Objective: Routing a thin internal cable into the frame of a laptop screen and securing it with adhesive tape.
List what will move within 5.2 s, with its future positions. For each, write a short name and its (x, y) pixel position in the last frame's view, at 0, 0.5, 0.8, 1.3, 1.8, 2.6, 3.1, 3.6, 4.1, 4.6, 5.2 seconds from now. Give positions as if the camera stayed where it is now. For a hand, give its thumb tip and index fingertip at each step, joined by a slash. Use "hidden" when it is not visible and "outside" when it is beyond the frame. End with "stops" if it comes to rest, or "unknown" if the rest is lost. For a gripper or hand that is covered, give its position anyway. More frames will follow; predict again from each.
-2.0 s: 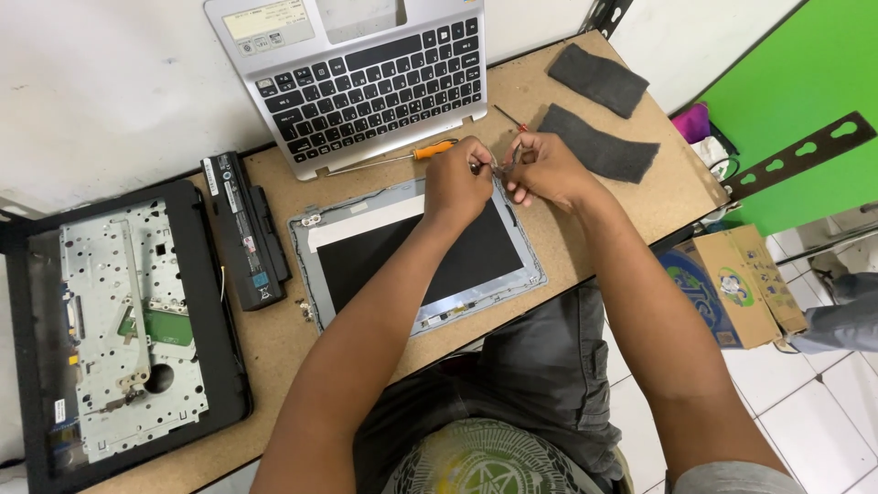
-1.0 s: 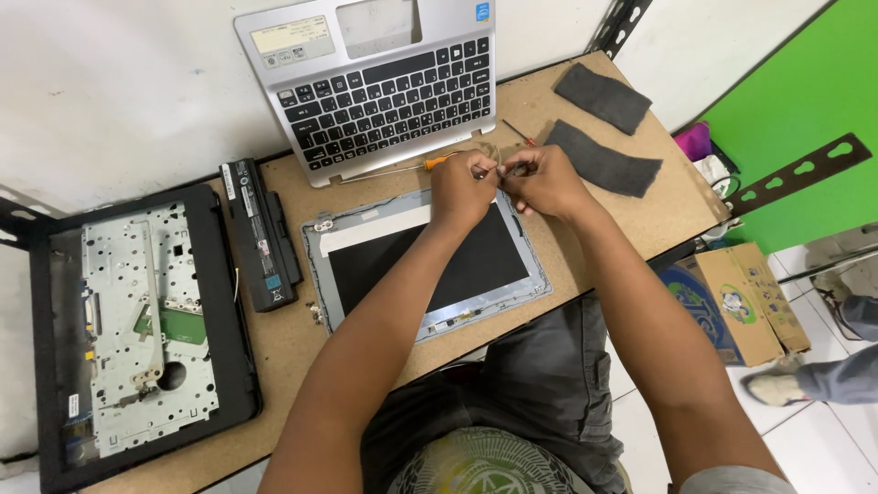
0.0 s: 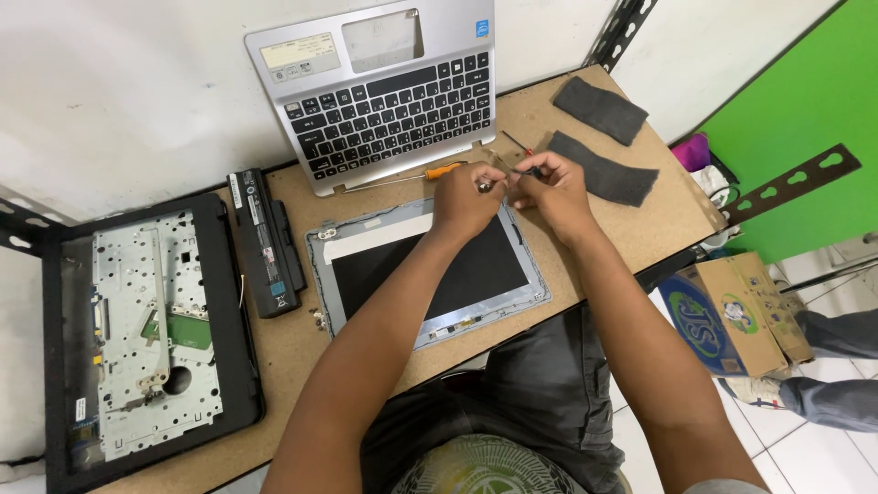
thin black display cable: (508, 180) (502, 180) (498, 180) (495, 181) (499, 170) (503, 154) (491, 169) stops
left hand: (503, 180)/(505, 174) (488, 179)/(501, 171) (478, 177)/(491, 171) (482, 174)/(495, 148) (500, 176)/(516, 156) (505, 173)/(498, 174) (488, 170)/(486, 168) stops
right hand: (514, 181)/(517, 168) (522, 175)/(526, 167) (523, 177)/(528, 167) (520, 171)/(522, 157) (513, 172)/(515, 160) (505, 188)/(507, 150) (495, 188)/(498, 166) (497, 185)/(495, 181) (498, 184)/(492, 179) stops

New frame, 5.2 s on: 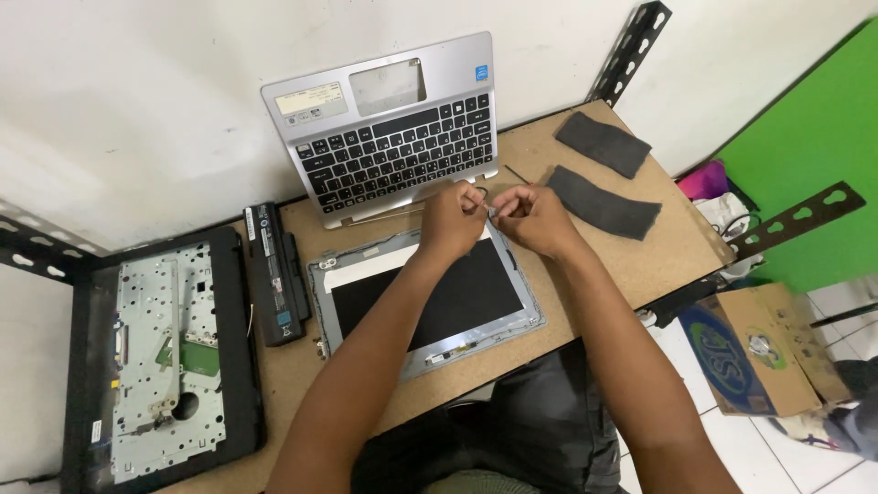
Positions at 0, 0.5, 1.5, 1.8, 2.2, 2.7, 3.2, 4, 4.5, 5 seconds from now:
left hand: (483, 207)/(484, 204) (485, 206)/(486, 204) (489, 209)/(486, 206) (491, 204)/(487, 205) (488, 201)/(485, 198) (481, 207)/(482, 202) (481, 205)/(481, 201) (474, 210)/(476, 211) (475, 211)/(473, 216) (477, 215)/(472, 221)

